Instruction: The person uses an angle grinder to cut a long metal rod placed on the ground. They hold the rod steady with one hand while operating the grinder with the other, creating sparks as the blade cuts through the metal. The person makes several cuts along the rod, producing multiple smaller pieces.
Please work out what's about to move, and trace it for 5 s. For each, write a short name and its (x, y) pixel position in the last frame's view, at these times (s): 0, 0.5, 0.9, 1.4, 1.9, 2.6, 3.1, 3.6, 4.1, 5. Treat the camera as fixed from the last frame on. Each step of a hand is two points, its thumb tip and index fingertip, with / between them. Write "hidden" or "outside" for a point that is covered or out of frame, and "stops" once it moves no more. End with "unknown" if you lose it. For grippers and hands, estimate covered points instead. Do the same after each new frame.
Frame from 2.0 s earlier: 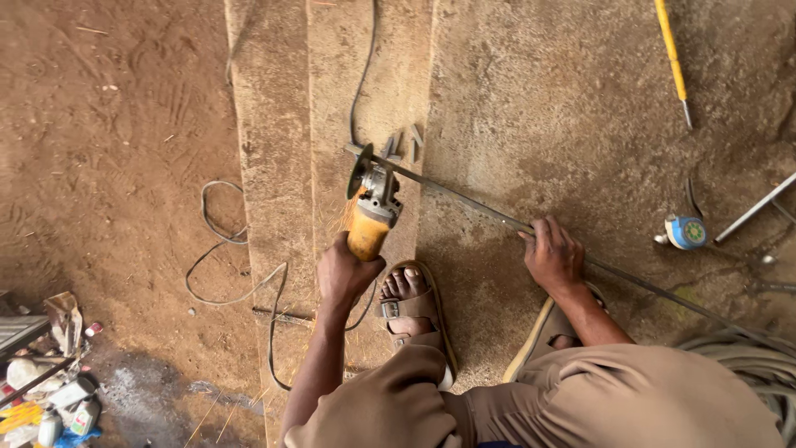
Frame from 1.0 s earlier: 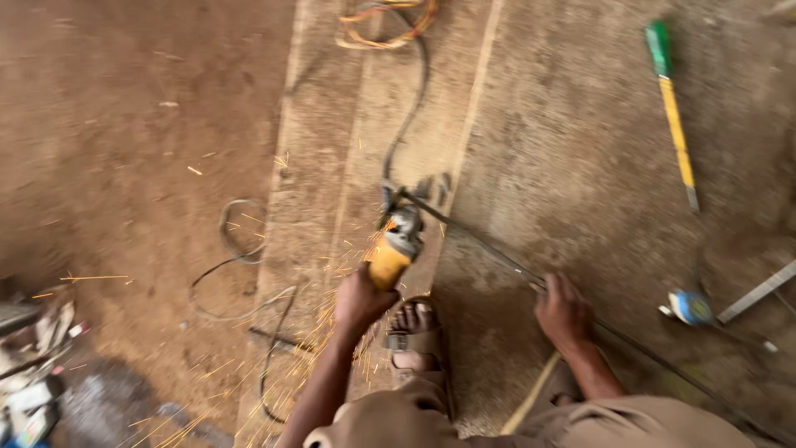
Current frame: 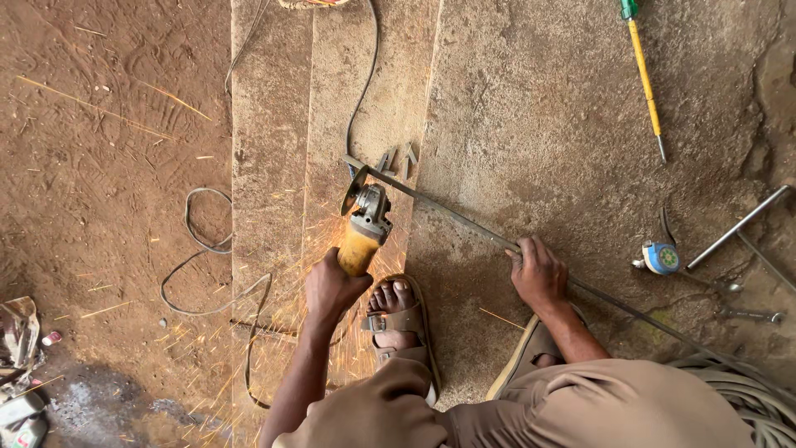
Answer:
right hand: (512, 250)/(520, 248) (511, 252)/(520, 249) (512, 251)/(520, 249) (512, 251)/(520, 248) (512, 252)/(520, 250) (515, 250)/(523, 248) (512, 250)/(520, 250) (513, 249)/(522, 249) (508, 250)/(513, 245) (491, 246)/(496, 235)

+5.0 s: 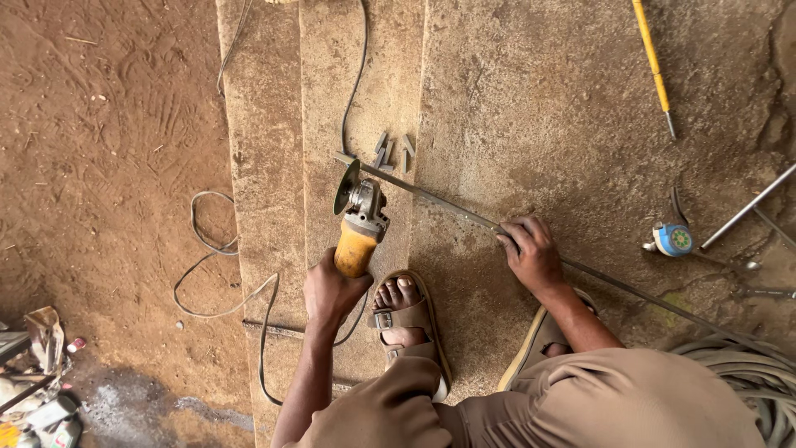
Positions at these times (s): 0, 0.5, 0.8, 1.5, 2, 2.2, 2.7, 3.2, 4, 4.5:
yellow angle grinder: (361, 227) (360, 230) (361, 224) (369, 208) (366, 220) (365, 225) (365, 222) stops
left hand: (362, 271)/(340, 256) (362, 276)/(341, 258) (362, 271)/(341, 253) (373, 258)/(351, 240) (371, 267)/(349, 250) stops

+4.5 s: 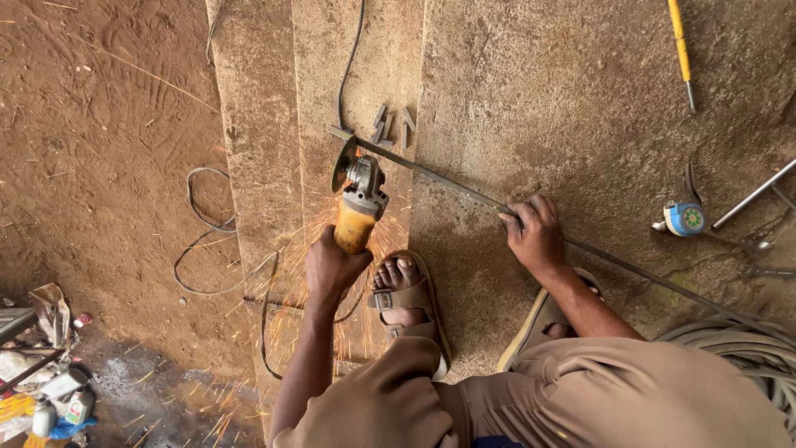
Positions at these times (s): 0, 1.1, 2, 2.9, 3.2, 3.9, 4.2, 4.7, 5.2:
yellow angle grinder: (359, 204) (359, 203) (363, 197) (352, 207) (344, 208) (370, 207) (372, 211) (373, 206) (375, 196)
left hand: (365, 254)/(342, 237) (365, 251)/(341, 234) (367, 246)/(344, 229) (363, 265)/(340, 244) (357, 263)/(333, 248) (374, 261)/(350, 241) (373, 260)/(348, 239) (376, 254)/(351, 233) (380, 247)/(355, 224)

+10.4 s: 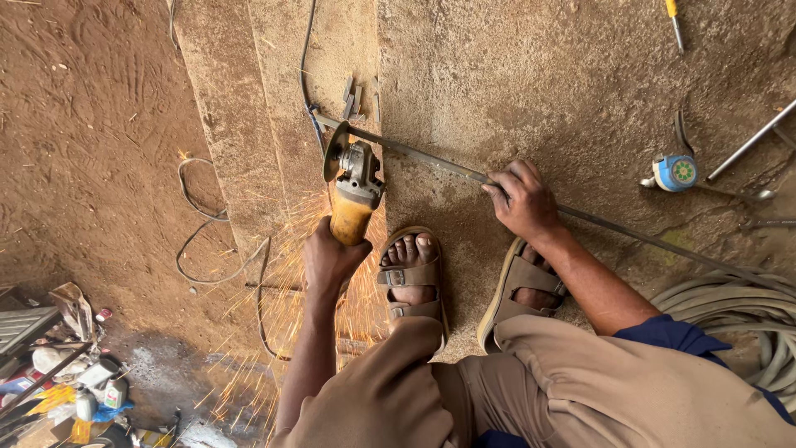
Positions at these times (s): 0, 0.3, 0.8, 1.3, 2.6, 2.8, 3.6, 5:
yellow angle grinder: (356, 192) (357, 194) (356, 190) (347, 198) (333, 187) stops
long metal rod: (545, 204) (546, 205) (545, 202) (565, 212) (526, 198) (525, 198) (526, 196) (522, 192)
left hand: (362, 242)/(340, 228) (363, 245)/(342, 230) (362, 242)/(341, 229) (357, 249)/(336, 233) (338, 237)/(314, 220) stops
right hand: (487, 187)/(493, 179) (486, 189)/(492, 179) (487, 188)/(493, 180) (518, 198)/(523, 189) (478, 187)/(482, 174) stops

